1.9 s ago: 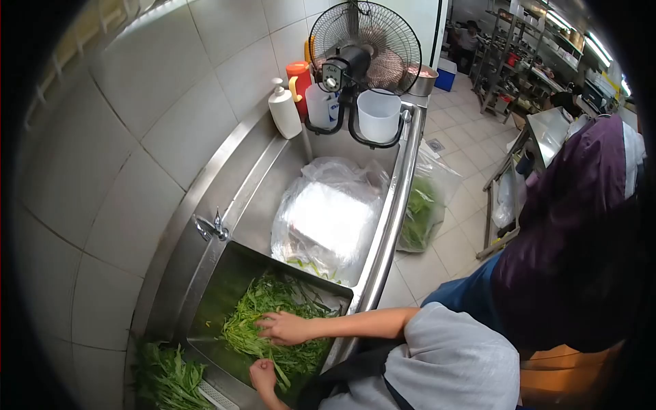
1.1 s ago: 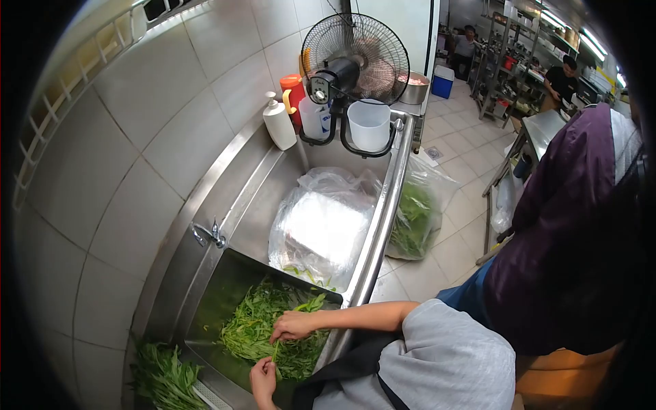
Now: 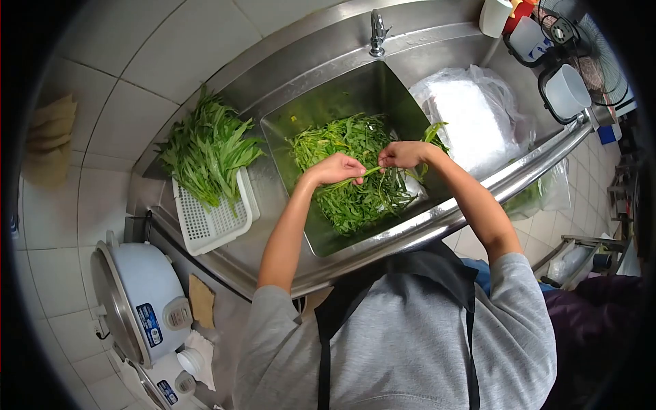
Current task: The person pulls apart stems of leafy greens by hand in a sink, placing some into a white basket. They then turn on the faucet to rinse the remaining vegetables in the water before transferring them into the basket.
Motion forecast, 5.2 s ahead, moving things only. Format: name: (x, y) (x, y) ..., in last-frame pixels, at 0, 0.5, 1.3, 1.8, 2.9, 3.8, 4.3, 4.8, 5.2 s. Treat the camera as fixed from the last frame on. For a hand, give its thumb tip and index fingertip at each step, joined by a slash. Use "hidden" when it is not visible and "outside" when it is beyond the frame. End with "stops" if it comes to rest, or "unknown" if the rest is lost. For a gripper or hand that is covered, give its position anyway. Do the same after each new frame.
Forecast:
bunch of leafy greens: hidden hidden hidden (328, 148) (348, 104) (324, 120) (381, 103) (380, 109) (376, 116)
left hand: (365, 172)/(366, 174) (365, 175)/(362, 175) (315, 181)/(317, 188) (327, 180)/(324, 186) (292, 145)/(282, 146) (311, 125)/(309, 129) (306, 131)/(291, 122) (335, 135)/(335, 140) (344, 141)/(350, 149)
right hand: (382, 166)/(384, 169) (380, 166)/(386, 173) (348, 174)/(355, 170) (320, 148)/(328, 141) (336, 106)/(336, 100) (315, 117)/(312, 112) (364, 97)/(361, 94) (368, 113)/(362, 103) (359, 101)/(357, 104)

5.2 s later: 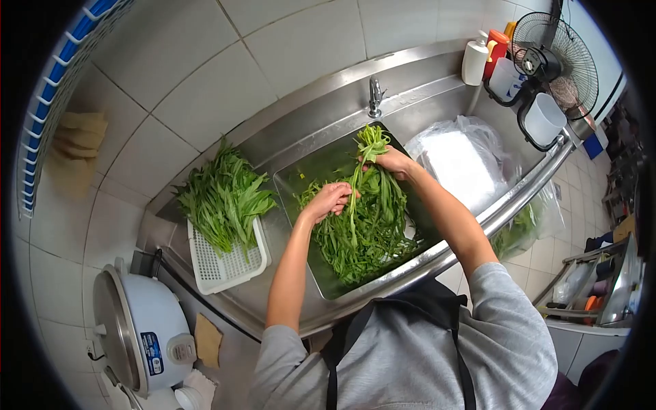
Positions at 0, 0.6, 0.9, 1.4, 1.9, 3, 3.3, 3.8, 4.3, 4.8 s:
bunch of leafy greens: (376, 169) (397, 178) (394, 179) (392, 180) (401, 181) (398, 179) (393, 179) (399, 180) (399, 183) (405, 182)
left hand: (351, 191)/(356, 198) (363, 189)/(360, 189) (362, 189)/(357, 190) (363, 183)/(363, 191) (367, 180)/(367, 188) (374, 182)/(368, 184) (373, 189)/(367, 189) (366, 201)/(358, 208) (385, 200)/(385, 207) (364, 196)/(365, 204)
right hand: (362, 157)/(360, 160) (382, 164)/(380, 166) (381, 165)/(379, 168) (376, 167)/(376, 171) (384, 171)/(383, 173) (388, 162)/(384, 165) (390, 170)/(383, 169) (385, 160)/(385, 161) (386, 161)/(388, 164) (396, 170)/(396, 171)

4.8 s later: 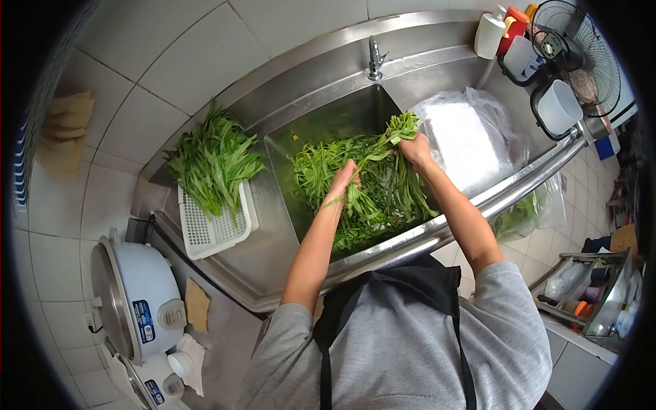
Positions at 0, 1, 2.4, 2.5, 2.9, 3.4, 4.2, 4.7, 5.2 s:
bunch of leafy greens: (401, 152) (418, 149) (422, 149) (433, 146) (424, 150) (413, 154) (412, 151) (409, 149) (406, 149)
left hand: (355, 163)/(356, 172) (386, 158)/(381, 163) (355, 195)/(348, 195) (359, 211)/(353, 209) (411, 166)/(403, 162) (394, 155)/(386, 149) (383, 146)/(375, 147) (383, 161)/(380, 162) (372, 152)/(373, 161)
right hand: (391, 137)/(392, 139) (409, 129)/(409, 134) (412, 144)/(410, 146) (420, 132)/(417, 134) (424, 123)/(410, 129) (403, 137)/(400, 134) (398, 136)/(399, 133) (392, 135)/(399, 133) (390, 134)/(390, 134)

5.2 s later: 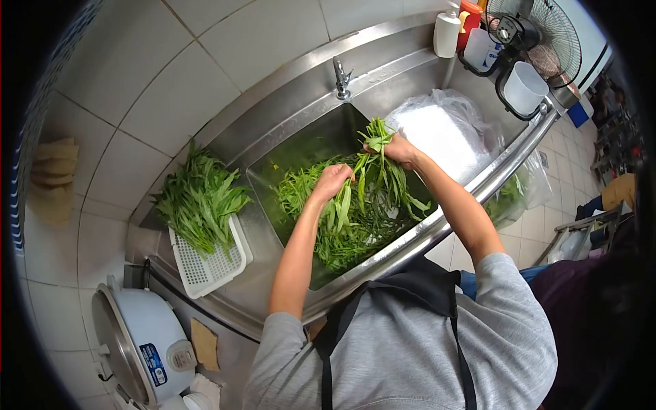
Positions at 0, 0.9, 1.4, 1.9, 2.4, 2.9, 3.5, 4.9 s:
bunch of leafy greens: (382, 160) (404, 160) (401, 163) (396, 159) (390, 159) (387, 162) (383, 164) (450, 142)
left hand: (350, 168)/(352, 176) (317, 164)/(309, 165) (372, 180)/(367, 178) (364, 181)/(364, 184) (358, 169)/(360, 167) (360, 174)/(356, 174) (360, 175)/(357, 176) (352, 196)/(350, 206)
right hand: (365, 148)/(365, 148) (395, 163)/(391, 157) (387, 151)/(390, 139) (382, 148)/(381, 140) (370, 151)/(368, 141) (365, 153)/(366, 144) (361, 156)/(363, 149) (466, 112)/(458, 114)

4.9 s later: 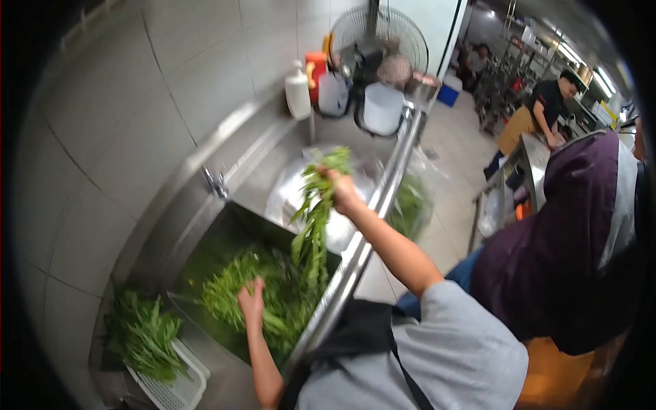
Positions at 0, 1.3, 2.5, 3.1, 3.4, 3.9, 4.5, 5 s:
bunch of leafy greens: (318, 202) (243, 221) (243, 231) (264, 250) (285, 232) (278, 242) (290, 246) (295, 244)
left hand: (259, 285)/(262, 294) (224, 263)/(226, 266) (221, 251)/(229, 255) (251, 268)/(249, 270) (254, 286)/(252, 289) (287, 267)/(282, 267) (274, 266)/(272, 265) (276, 266)/(272, 267)
right hand: (321, 169)/(316, 174) (223, 213)/(224, 213) (224, 230)/(227, 223) (250, 259)/(251, 255) (271, 233)/(269, 235) (267, 223)/(259, 234) (282, 248)/(281, 246) (280, 245)/(285, 247)

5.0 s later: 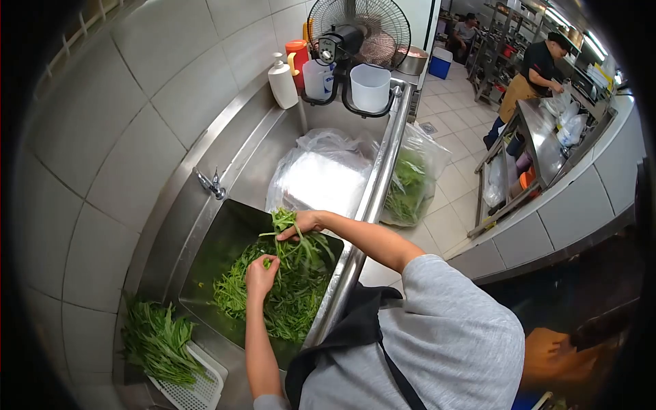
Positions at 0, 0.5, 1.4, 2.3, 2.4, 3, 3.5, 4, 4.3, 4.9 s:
bunch of leafy greens: (293, 236) (287, 227) (262, 246) (269, 255) (273, 256) (296, 223) (274, 246) (265, 245) (267, 249) (259, 252)
left hand: (278, 260)/(274, 261) (249, 255)/(243, 251) (241, 272)/(253, 272) (254, 274)/(257, 279) (257, 280)/(257, 282) (278, 309)/(272, 308) (267, 271)/(265, 273) (262, 269)/(258, 272) (264, 280)/(265, 284) (262, 275)/(262, 275)
right hand: (279, 239)/(284, 240) (271, 223)/(275, 223) (239, 243)/(248, 245) (254, 256)/(262, 255) (261, 260)/(269, 258) (283, 211)/(288, 225) (263, 239)/(265, 246) (255, 253)/(263, 251) (269, 260)/(266, 253) (257, 265)/(264, 258)

